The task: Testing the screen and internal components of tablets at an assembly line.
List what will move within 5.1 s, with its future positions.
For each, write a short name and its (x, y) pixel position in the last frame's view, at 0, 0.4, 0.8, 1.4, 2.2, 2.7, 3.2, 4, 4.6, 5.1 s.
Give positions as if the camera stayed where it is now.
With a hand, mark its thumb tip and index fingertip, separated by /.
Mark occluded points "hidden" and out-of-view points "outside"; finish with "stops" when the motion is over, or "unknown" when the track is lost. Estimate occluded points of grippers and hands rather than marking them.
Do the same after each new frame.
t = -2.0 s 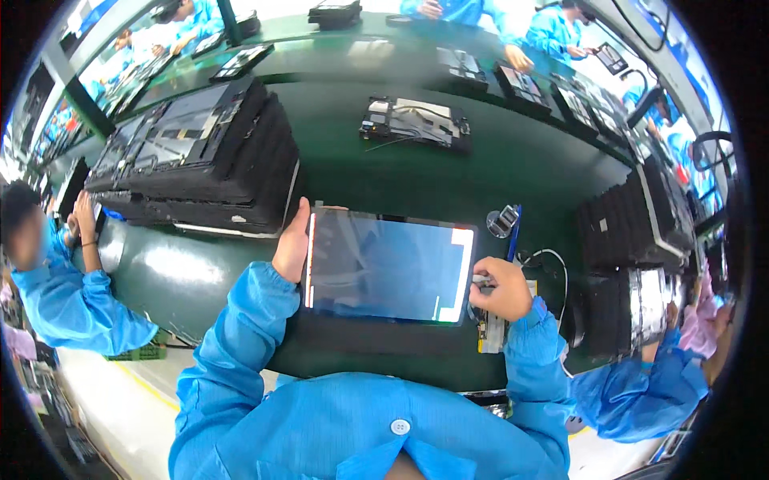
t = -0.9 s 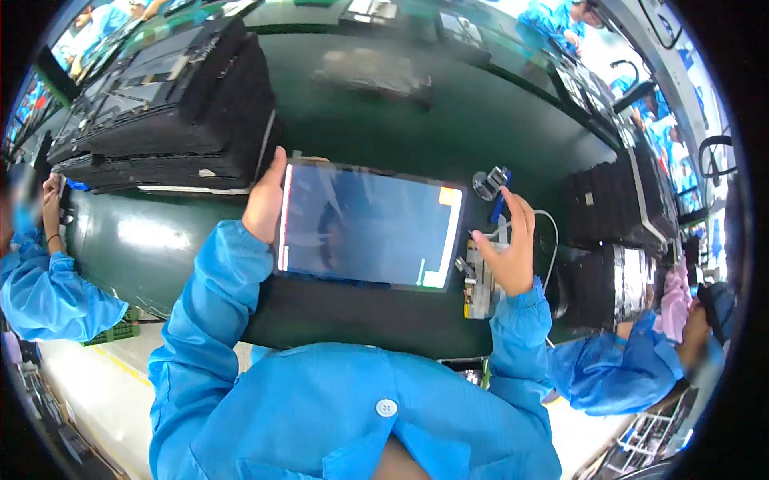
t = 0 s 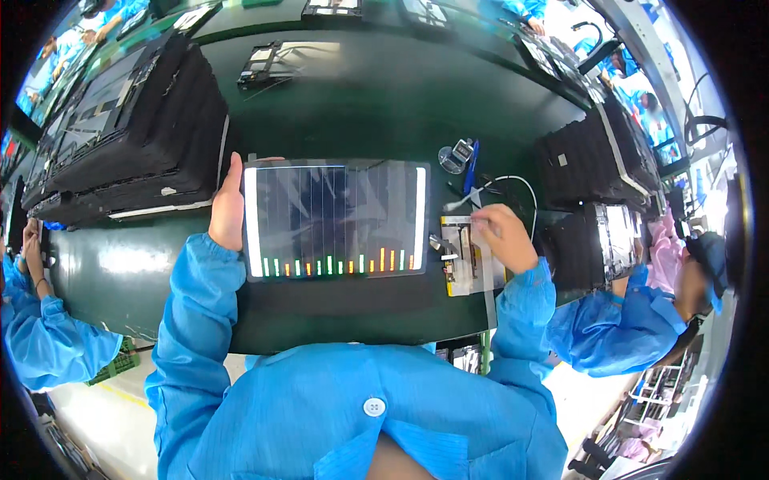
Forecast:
tablet display assembly: (335, 220) (335, 220) (334, 221) (336, 222) (328, 222) (370, 306) (342, 257) (330, 226) (318, 209) (323, 198)
blue pen: (471, 167) (471, 167) (471, 167) (471, 167) (471, 167) (471, 167) (471, 167) (530, 150) (447, 217) (447, 224)
black foam sheet: (336, 295) (336, 295) (336, 295) (336, 295) (336, 295) (336, 295) (336, 295) (329, 274) (325, 258) (330, 246)
left hand: (238, 155)/(278, 162) (236, 156)/(279, 163) (236, 156)/(277, 163) (237, 156)/(273, 162) (247, 188)/(263, 173) (311, 383)/(336, 391) (254, 299)/(276, 280) (304, 291)/(314, 270) (298, 269)/(305, 247) unknown
right hand: (478, 233)/(476, 222) (476, 217)/(476, 213) (474, 223)/(474, 212) (446, 261)/(456, 238) (448, 246)/(463, 219) (463, 262)/(460, 217) (461, 223)/(457, 209) (528, 160)/(532, 153) (392, 220)/(403, 222) (391, 222)/(411, 227)

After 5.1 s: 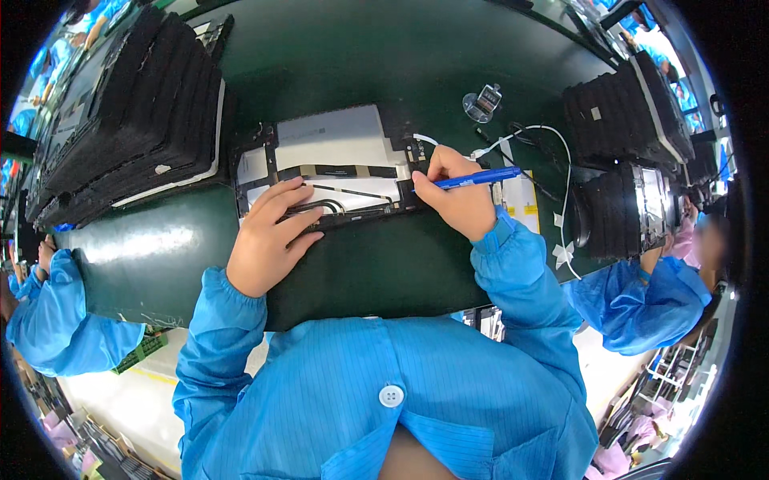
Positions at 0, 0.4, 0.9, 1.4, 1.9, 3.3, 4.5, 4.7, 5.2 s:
tablet display assembly: (335, 154) (339, 145) (322, 22) (252, 2) stops
tablet display assembly: (82, 102) (82, 102) (82, 102) (82, 102) (75, 116) (381, 223) (392, 309) (375, 203) (350, 206)
blue pen: (477, 178) (495, 162) (425, 88) stops
black foam sheet: (345, 207) (349, 196) (333, 48) (297, 38) (297, 38) hidden hidden hidden hidden
black foam sheet: hidden hidden hidden hidden (117, 138) (369, 291) (258, 169) stops
right hand: (413, 176)/(436, 181) (461, 138)/(469, 129) (474, 93)/(481, 64) (471, 91)/(495, 63) (122, 77)/(197, 27) (480, 228)/(459, 200) (530, 249)/(495, 125) (517, 170)/(511, 134) (515, 184)/(512, 172)

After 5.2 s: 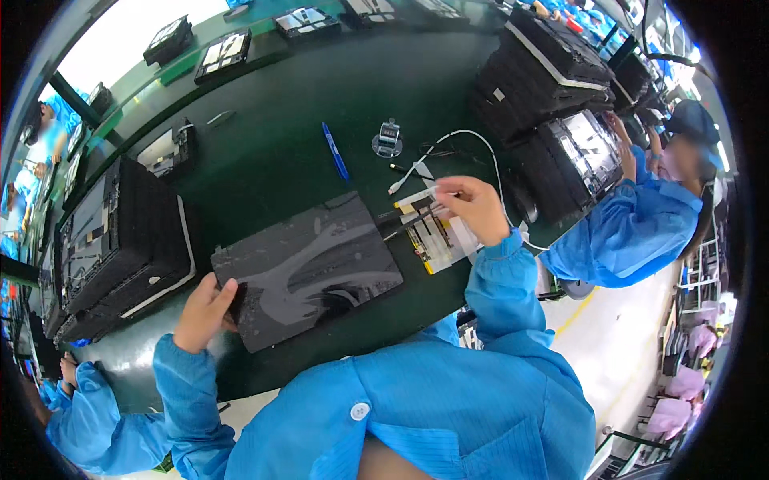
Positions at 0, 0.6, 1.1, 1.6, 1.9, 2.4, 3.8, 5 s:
tablet display assembly: (308, 270) (315, 249) (307, 246) (306, 245) (308, 241) (309, 245) (310, 266) (305, 267)
left hand: (231, 281)/(231, 273) (392, 299)/(402, 269) (388, 275)/(389, 250) (409, 247)/(401, 244) (405, 250)/(401, 243) (407, 249)/(402, 242) (329, 222)/(315, 193) (395, 244)/(391, 235)
right hand: (441, 198)/(437, 188) (449, 226)/(433, 221) (412, 235)/(402, 218) (420, 232)/(409, 210) (422, 234)/(413, 218) (419, 236)/(418, 228) (398, 227)/(396, 214) (420, 220)/(409, 213)

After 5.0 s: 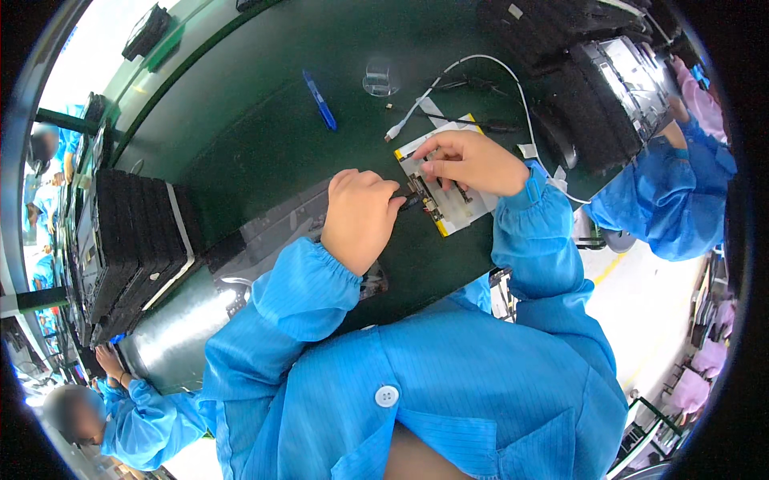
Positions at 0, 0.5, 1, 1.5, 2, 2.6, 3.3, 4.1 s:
tablet display assembly: (294, 240) (292, 237) (290, 248) (288, 260) (301, 256) (295, 255) (297, 215) (297, 221)
right hand: (428, 169)/(416, 160) (426, 168)/(418, 163) (423, 187)/(419, 172) (429, 176)/(428, 165) (467, 158)/(444, 134) (462, 163)/(437, 130) (338, 310)/(336, 291) (205, 218)/(198, 203)

